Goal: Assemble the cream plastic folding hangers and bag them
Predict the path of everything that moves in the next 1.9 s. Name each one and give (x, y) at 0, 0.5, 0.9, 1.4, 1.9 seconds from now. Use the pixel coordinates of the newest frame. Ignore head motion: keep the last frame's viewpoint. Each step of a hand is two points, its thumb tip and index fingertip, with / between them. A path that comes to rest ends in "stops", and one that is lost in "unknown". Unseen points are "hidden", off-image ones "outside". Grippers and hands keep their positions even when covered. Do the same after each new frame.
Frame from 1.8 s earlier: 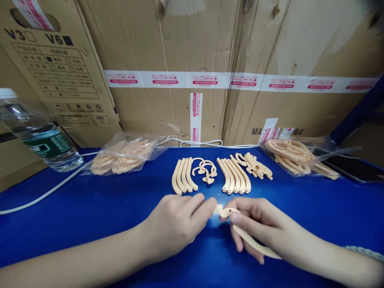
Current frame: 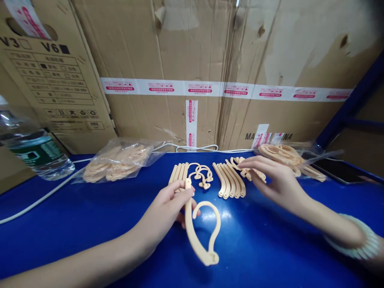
cream plastic hanger arm: (190, 228) (200, 213) (202, 226) (187, 224) (168, 191)
cream plastic hanger hook: (215, 220) (228, 195) (241, 203) (235, 205) (224, 184)
left hand: (197, 185)/(196, 194) (189, 187)/(186, 168) (217, 241)/(213, 241) (215, 247)/(207, 253) (178, 210)/(184, 215)
right hand: (254, 174)/(238, 171) (224, 241)/(217, 231) (225, 247)/(228, 247) (223, 254)/(227, 255) (222, 205)/(219, 204)

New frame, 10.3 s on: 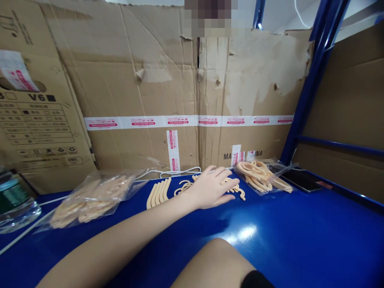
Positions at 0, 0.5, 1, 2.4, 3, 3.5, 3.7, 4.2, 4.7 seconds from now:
cream plastic hanger arm: (150, 197) hidden hidden (146, 190) (181, 184) (159, 204) (157, 210) (158, 218) (160, 217)
cream plastic hanger hook: hidden hidden hidden (191, 186) (192, 196) (199, 191) (195, 191) (193, 192) (195, 197)
left hand: (236, 197)/(238, 182) (194, 182)/(197, 173) (157, 203)/(166, 196) (143, 212)/(156, 211) (179, 205)/(176, 188) (181, 210)/(174, 211) (181, 212)/(175, 215) (181, 216)/(177, 220) (183, 220)/(177, 223)

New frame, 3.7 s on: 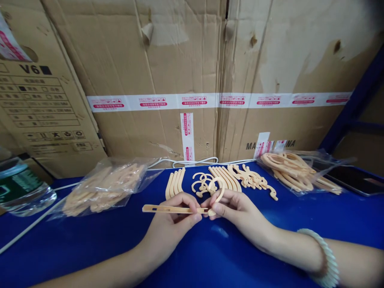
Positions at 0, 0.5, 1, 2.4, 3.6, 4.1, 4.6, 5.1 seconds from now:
cream plastic hanger arm: (174, 210) (176, 220) (177, 219) (174, 195) (174, 204) (175, 207) (178, 208) (178, 203)
cream plastic hanger hook: (220, 189) (217, 189) (220, 196) (214, 188) (202, 202) (202, 208) (205, 208) (203, 192)
cream plastic hanger arm: hidden hidden hidden hidden (219, 170) (229, 195) (232, 204) (239, 199)
left hand: (202, 213)/(195, 216) (203, 218)/(198, 223) (205, 224)/(199, 227) (204, 213)/(203, 205) (207, 220)/(202, 214) (209, 229)/(206, 224) (211, 233)/(204, 226) (211, 225)/(200, 215)
right hand: (210, 207)/(209, 206) (210, 207)/(210, 209) (210, 212)/(214, 215) (229, 197)/(222, 193) (226, 198)/(226, 190) (215, 221)/(213, 210) (212, 239)/(215, 223) (219, 222)/(227, 210)

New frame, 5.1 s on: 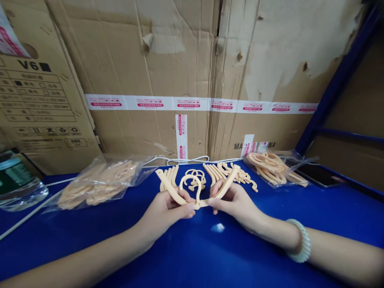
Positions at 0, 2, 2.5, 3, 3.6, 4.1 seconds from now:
cream plastic hanger arm: (173, 192) (188, 227) (189, 228) (186, 226) (185, 243) (183, 222)
cream plastic hanger hook: (195, 183) (211, 192) (212, 193) (210, 192) (209, 204) (204, 193)
cream plastic hanger arm: (224, 188) (237, 221) (238, 222) (230, 217) (232, 230) (225, 214)
left hand: (200, 209)/(192, 203) (157, 237)/(162, 242) (160, 235)/(164, 240) (159, 229)/(161, 235) (154, 241)/(153, 251) (155, 221)/(156, 230)
right hand: (208, 206)/(215, 198) (326, 168)/(327, 172) (322, 165)/(317, 164) (245, 221)/(244, 220) (249, 225)/(248, 229) (240, 211)/(240, 216)

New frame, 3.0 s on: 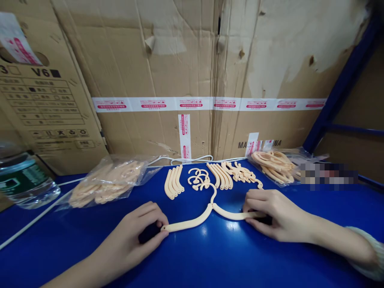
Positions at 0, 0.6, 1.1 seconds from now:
cream plastic hanger arm: (190, 224) (189, 241) (187, 219)
cream plastic hanger hook: (214, 190) (212, 202) (208, 191)
cream plastic hanger arm: (234, 215) (237, 229) (229, 213)
left hand: (164, 226)/(166, 232) (158, 238)/(158, 248) (160, 219)/(161, 227)
right hand: (250, 220)/(248, 219) (254, 224)/(253, 228) (244, 209)/(245, 214)

